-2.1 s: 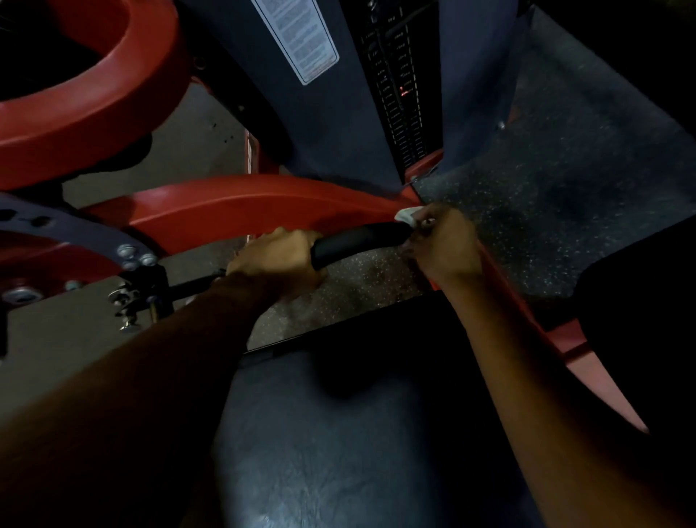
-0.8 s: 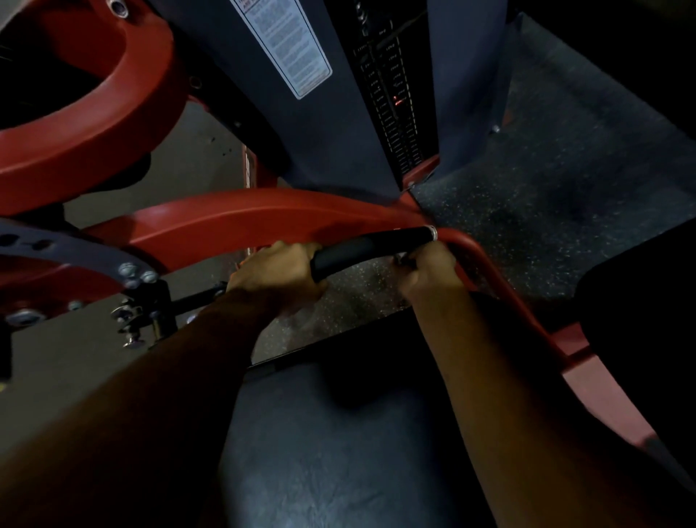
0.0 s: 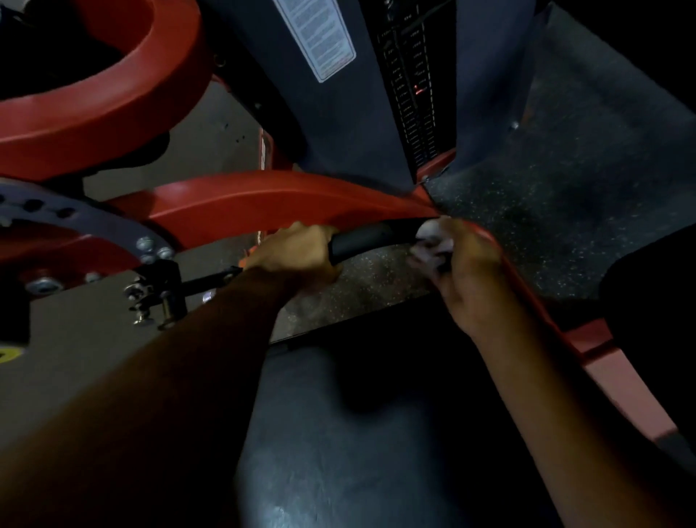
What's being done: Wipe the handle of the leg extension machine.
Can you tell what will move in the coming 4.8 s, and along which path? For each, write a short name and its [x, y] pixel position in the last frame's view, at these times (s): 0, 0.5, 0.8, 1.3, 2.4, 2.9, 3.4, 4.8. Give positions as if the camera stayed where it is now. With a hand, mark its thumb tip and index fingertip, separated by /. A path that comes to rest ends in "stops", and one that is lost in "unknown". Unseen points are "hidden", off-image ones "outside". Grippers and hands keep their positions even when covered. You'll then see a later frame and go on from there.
crumpled white wipe: [431, 234] hidden hidden hidden [396, 222] [388, 223] [357, 231] [340, 234]
left hand: [340, 264]/[340, 255] [331, 265]/[340, 250] [330, 261]/[336, 248] [336, 258]/[333, 248] [342, 344]/[322, 332] [344, 345]/[322, 332] [341, 342]/[323, 330] [342, 343]/[320, 327]
right hand: [435, 226]/[420, 233] [389, 197]/[401, 217] [397, 221]/[410, 225] [411, 199]/[403, 214] [412, 227]/[400, 221] [402, 221]/[389, 214] [377, 231]/[358, 220] [345, 223]/[335, 237]

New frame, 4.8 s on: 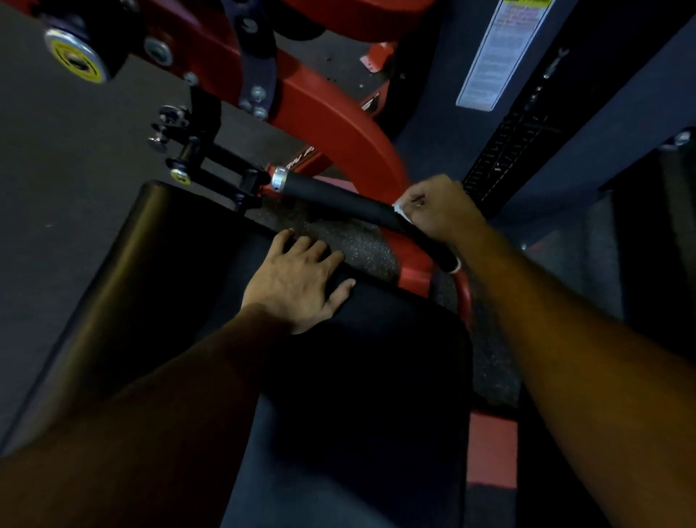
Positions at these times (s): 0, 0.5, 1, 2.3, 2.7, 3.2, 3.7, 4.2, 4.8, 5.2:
crumpled white wipe: [401, 210] [404, 211] [391, 221] [422, 240] [443, 256] [379, 208] [350, 186] [362, 196] [364, 196] [346, 194]
left hand: [350, 278]/[332, 258] [349, 277]/[331, 262] [348, 277]/[331, 261] [348, 278]/[333, 262] [349, 277]/[334, 262] [348, 279]/[332, 263] [348, 277]/[333, 259] [349, 277]/[334, 257] [267, 238]/[251, 218] [269, 240]/[251, 226]
right hand: [411, 206]/[395, 209] [416, 219]/[405, 203] [387, 227]/[387, 221] [422, 244]/[428, 236] [445, 252]/[447, 245] [377, 213]/[373, 196] [348, 184]/[340, 177] [370, 201]/[357, 188] [366, 205]/[356, 194] [358, 200]/[348, 186]

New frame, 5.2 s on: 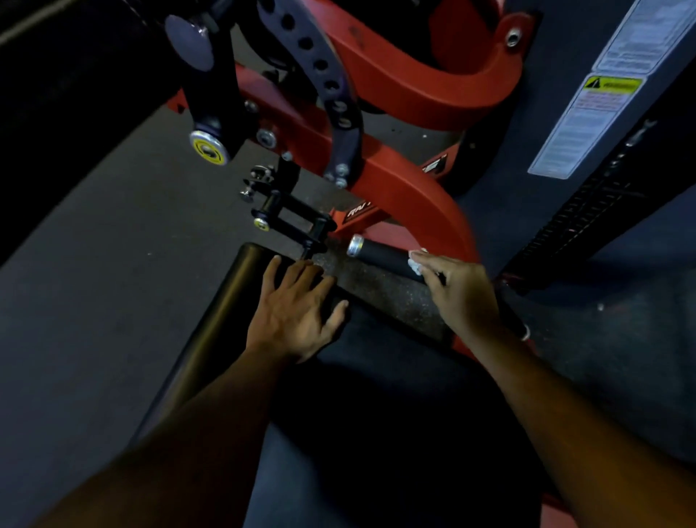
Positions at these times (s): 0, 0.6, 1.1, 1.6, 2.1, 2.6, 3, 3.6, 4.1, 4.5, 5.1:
crumpled white wipe: [415, 262] [387, 253] [405, 256] [393, 255] [376, 249] [362, 241] [342, 261] [439, 293] [399, 275] [483, 304] [409, 273]
right hand: [428, 269]/[418, 255] [394, 265]/[389, 253] [408, 253]/[399, 247] [411, 270]/[397, 255] [385, 257]/[376, 252] [378, 251]/[367, 245] [346, 255]/[340, 256] [438, 291]/[437, 286] [402, 271]/[411, 271] [478, 300]/[478, 301] [417, 276]/[419, 270]

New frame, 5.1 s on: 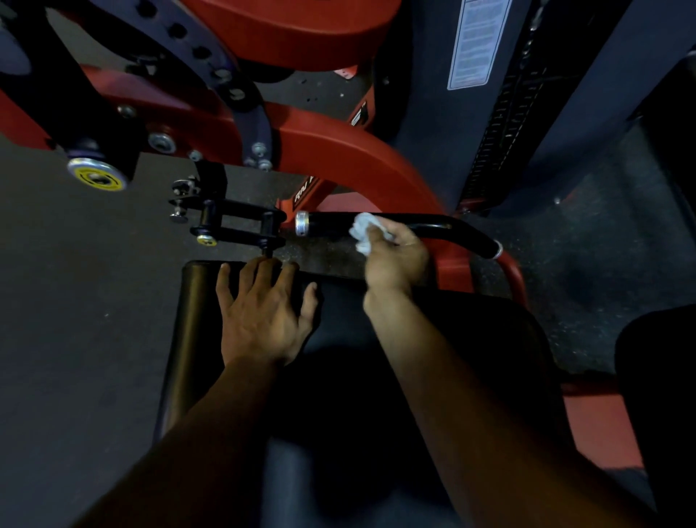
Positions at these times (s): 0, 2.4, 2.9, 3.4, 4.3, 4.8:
crumpled white wipe: [367, 231] hidden hidden [334, 241] [462, 225] [319, 226]

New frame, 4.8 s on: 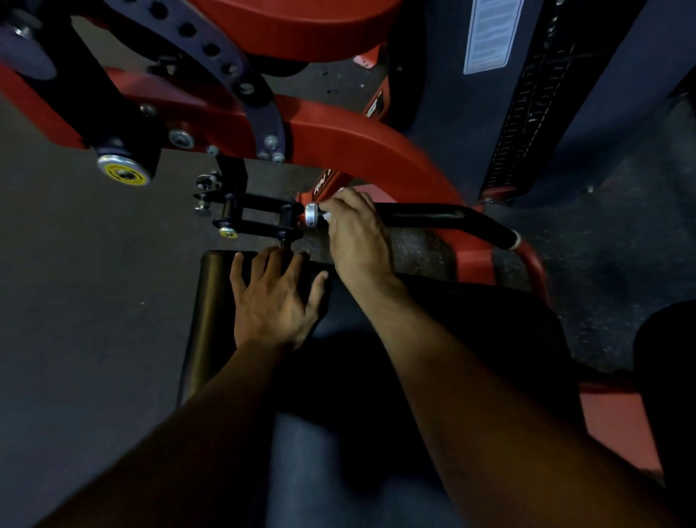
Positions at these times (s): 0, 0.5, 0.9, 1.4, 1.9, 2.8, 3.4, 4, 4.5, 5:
crumpled white wipe: [326, 217] [475, 213] [431, 293] outside hidden hidden hidden outside outside outside
left hand: [317, 273]/[295, 262] [318, 273]/[298, 263] [317, 275]/[297, 266] [379, 410]/[345, 341] outside unknown
right hand: [338, 223]/[326, 213] [469, 229]/[463, 221] [436, 290]/[434, 286] [579, 517]/outside unknown

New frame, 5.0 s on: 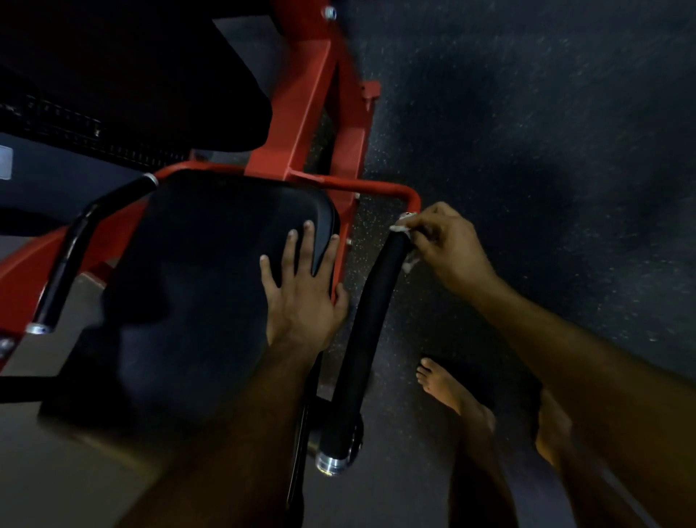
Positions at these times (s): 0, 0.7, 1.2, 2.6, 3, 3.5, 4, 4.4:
crumpled white wipe: [407, 240] [407, 252] [404, 237] [376, 261] [421, 239] [384, 229] [379, 239] [384, 227]
right hand: [415, 227]/[399, 220] [409, 224]/[395, 219] [408, 227]/[394, 224] [412, 253]/[384, 246] [429, 224]/[417, 218] [387, 223]/[396, 238] [382, 231]/[388, 248] [394, 224]/[393, 240]

